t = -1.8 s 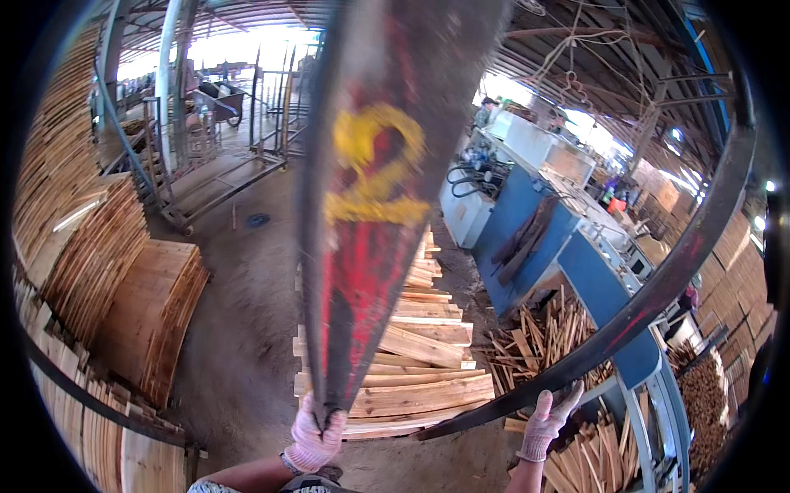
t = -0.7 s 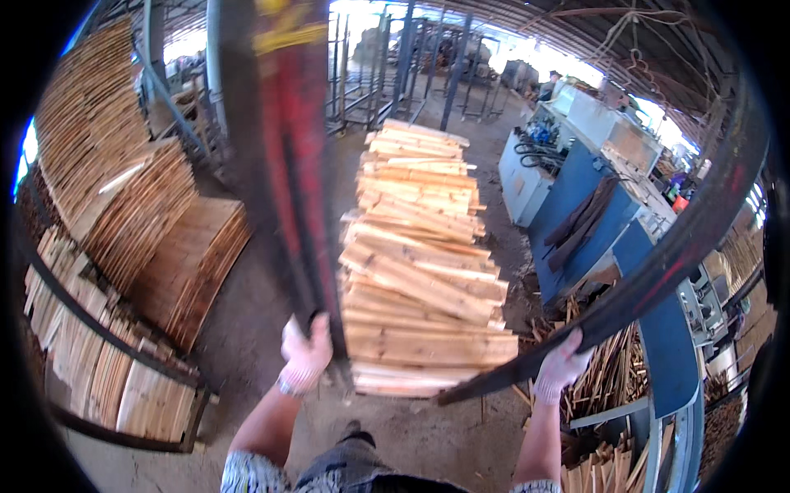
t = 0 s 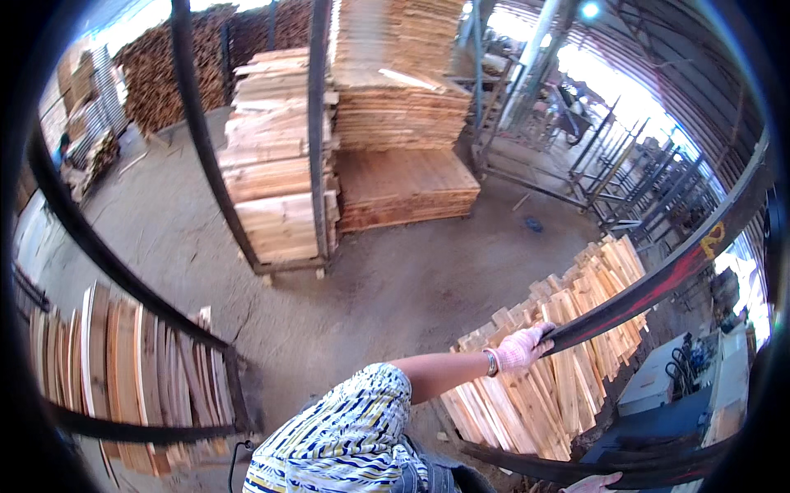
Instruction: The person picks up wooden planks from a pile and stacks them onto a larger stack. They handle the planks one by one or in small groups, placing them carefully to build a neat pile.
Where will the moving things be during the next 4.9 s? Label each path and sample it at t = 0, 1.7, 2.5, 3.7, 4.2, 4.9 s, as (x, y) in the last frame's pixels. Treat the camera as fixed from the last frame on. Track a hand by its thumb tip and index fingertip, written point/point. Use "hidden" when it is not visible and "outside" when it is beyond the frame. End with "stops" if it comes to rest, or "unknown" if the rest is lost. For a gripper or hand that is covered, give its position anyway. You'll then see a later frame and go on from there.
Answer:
metal cart loaded with planks: (553, 351) (588, 244) stops
long tan plank: (411, 83) (411, 83) (411, 83) (413, 97) (414, 105) hidden
pale knotted plank: (411, 80) (411, 80) (411, 80) (414, 95) (409, 104) hidden
short orange-brown plank: hidden hidden (436, 68) (436, 68) (432, 77) (416, 91)
left hand: (553, 344)/(554, 326) (296, 251)/(283, 236) (295, 227)/(297, 235) (350, 134)/(342, 140) (346, 95)/(331, 96) (326, 105)/(310, 113)
right hand: (621, 473)/(622, 477) (397, 318)/(395, 326) (428, 181)/(431, 183) (431, 87)/(441, 87) (440, 93)/(449, 86) (427, 100)/(429, 88)

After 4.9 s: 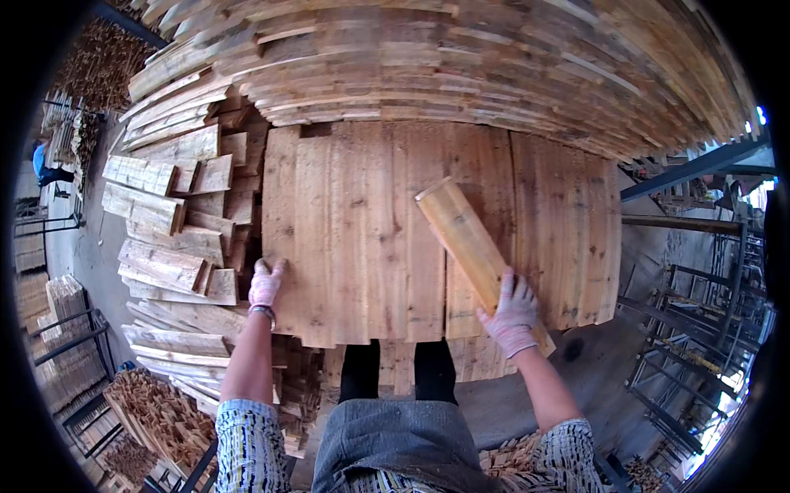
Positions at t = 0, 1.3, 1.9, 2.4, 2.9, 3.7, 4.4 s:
long tan plank: hidden (334, 180) (509, 196) (424, 264) (424, 264) (409, 271) (385, 194)
pale knotted plank: hidden (309, 184) (488, 191) (406, 265) (406, 265) (395, 271) (376, 188)
short orange-brown plank: (479, 261) (359, 162) (560, 202) (535, 269) (528, 281) (536, 260) (555, 273)
left hand: (281, 260)/(261, 259) (443, 348)/(412, 248) (454, 295)/(410, 200) (337, 223)/(311, 210) (250, 203)/(244, 209) (412, 293)/(395, 241) (396, 201)/(403, 160)
right hand: (482, 309)/(510, 266) (400, 357)/(443, 230) (522, 281)/(549, 241) (574, 269)/(597, 249) (614, 236)/(624, 239) (527, 285)/(554, 247) (558, 308)/(576, 273)

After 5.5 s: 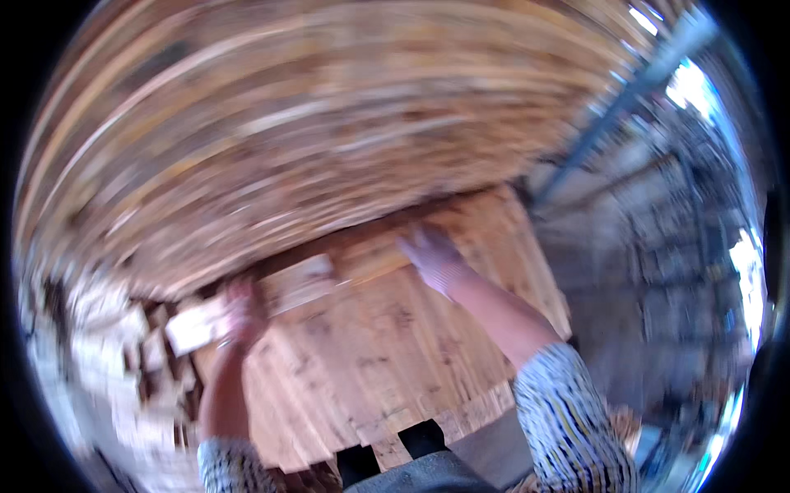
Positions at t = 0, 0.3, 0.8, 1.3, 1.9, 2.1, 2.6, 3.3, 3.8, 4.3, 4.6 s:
long tan plank: (257, 304) (283, 276) stops
pale knotted plank: (251, 303) (364, 354) hidden hidden hidden hidden hidden hidden hidden hidden hidden
short orange-brown plank: (393, 253) (419, 249) (471, 240) stops
short pale plank: hidden hidden (428, 337) (384, 364) (264, 383) (363, 321) (516, 314) (510, 339) (503, 331) (504, 335) (504, 338)
bunch of narrow tan planks: hidden hidden (222, 449) (235, 448) (223, 437) (268, 421) (348, 405) (335, 398) (327, 396) stops
pair of long pale planks: hidden hidden hidden hidden hidden hidden hidden hidden (227, 471) (227, 459) (202, 453)
left hand: (266, 302)/(245, 273) (391, 370)/(348, 332) (224, 425)/(230, 446) (236, 440)/(234, 444) (297, 483)/(264, 428) (344, 462)/(276, 417) (355, 421)/(347, 383) (317, 410)/(312, 378) (418, 422)/(374, 377) (268, 478)/(258, 467) (223, 466)/(221, 453)
right hand: (418, 260)/(404, 235) (416, 395)/(408, 349) (448, 419)/(440, 383) (393, 452)/(386, 416) (256, 473)/(238, 395) (352, 431)/(345, 354) (531, 358)/(534, 311) (531, 360)/(513, 325) (501, 395)/(487, 342) (290, 469)/(281, 446) (212, 377)/(209, 349)

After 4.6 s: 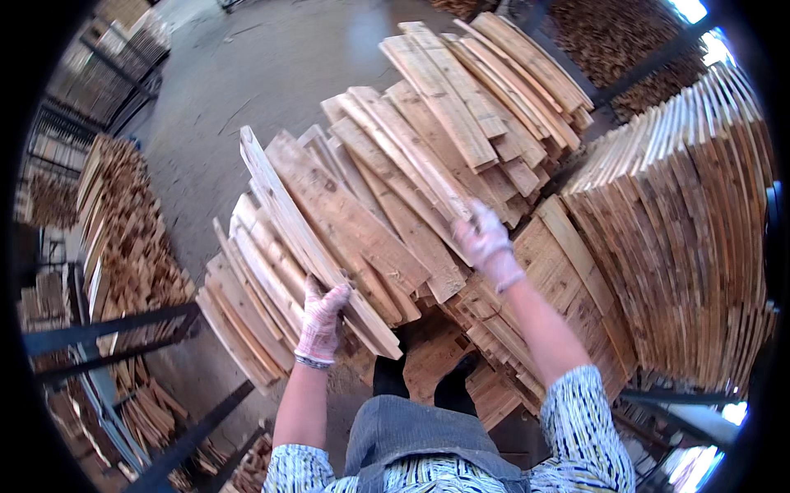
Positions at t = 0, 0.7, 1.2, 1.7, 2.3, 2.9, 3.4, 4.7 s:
pair of long pale planks: (315, 240) (337, 211) (325, 208) (334, 238) (448, 294) (518, 290) (517, 284) (481, 242)
bunch of pinkish planks: (410, 154) (383, 160) (366, 176) (374, 210) (492, 292) (577, 353) (582, 353) (525, 288)
left hand: (345, 283)/(332, 262) (346, 223)/(317, 223) (338, 240)/(319, 227) (351, 284)/(343, 265) (445, 331)/(444, 311) (520, 310)/(512, 282) (519, 296)/(511, 253) (480, 232)/(474, 205)
right hand: (466, 222)/(479, 204) (391, 260)/(416, 256) (361, 208)/(401, 190) (363, 262)/(405, 236) (472, 340)/(486, 314) (560, 378)/(586, 373) (555, 368)/(584, 359) (520, 298)/(543, 299)

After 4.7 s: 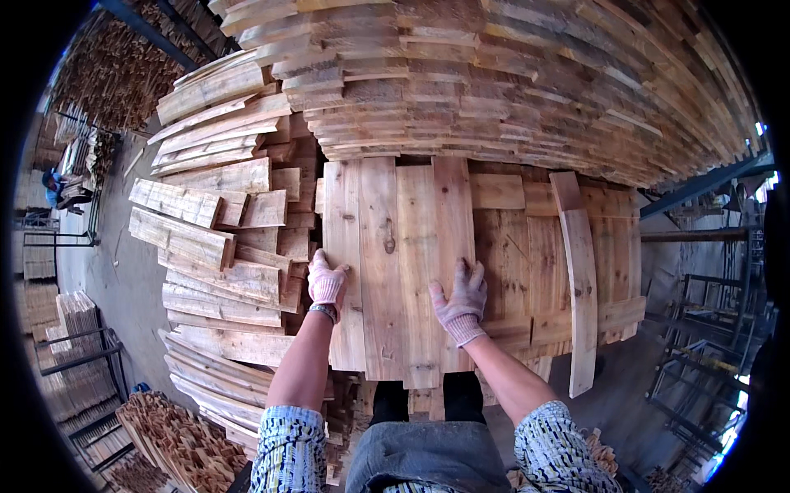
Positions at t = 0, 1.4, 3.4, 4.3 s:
pair of long pale planks: (363, 265) (348, 272) hidden (350, 273)
bunch of pinkish planks: (437, 265) (450, 239) stops
pair of long tan planks: hidden hidden (280, 377) (415, 302)
bunch of brown planks: hidden hidden (256, 378) (506, 324)
left hand: (346, 266)/(322, 248) (398, 302)/(347, 271) (304, 375)/(288, 391) (429, 329)/(409, 306)
right hand: (436, 284)/(464, 257) (538, 282)/(569, 256) (302, 377)/(295, 330) (483, 336)/(518, 296)

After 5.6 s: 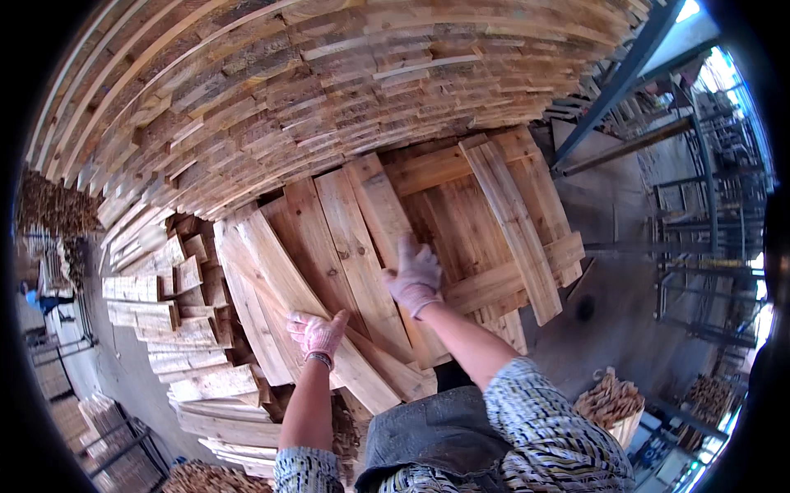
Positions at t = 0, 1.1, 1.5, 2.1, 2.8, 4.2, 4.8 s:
pair of long tan planks: (315, 311) (310, 321) (311, 332) (335, 336) (327, 315) stops
bunch of brown planks: (393, 253) (437, 246) (448, 250) (475, 238) stops
wide tan plank: hidden hidden hidden (241, 396) (245, 388) (286, 417) (391, 285)
light knotty plank: hidden hidden hidden (200, 344) (207, 328) (246, 373) (457, 254)
left hand: (347, 313)/(287, 313) (337, 318)/(278, 322) (339, 325)/(280, 333) (362, 315)/(336, 312) (287, 368)/(284, 386) (275, 422)/(284, 401) (390, 287)/(382, 276)
right hand: (389, 273)/(410, 234) (446, 264)/(466, 223) (463, 241)/(479, 210) (377, 341)/(370, 325) (258, 292)/(296, 272) (298, 417)/(296, 388) (485, 314)/(486, 289)

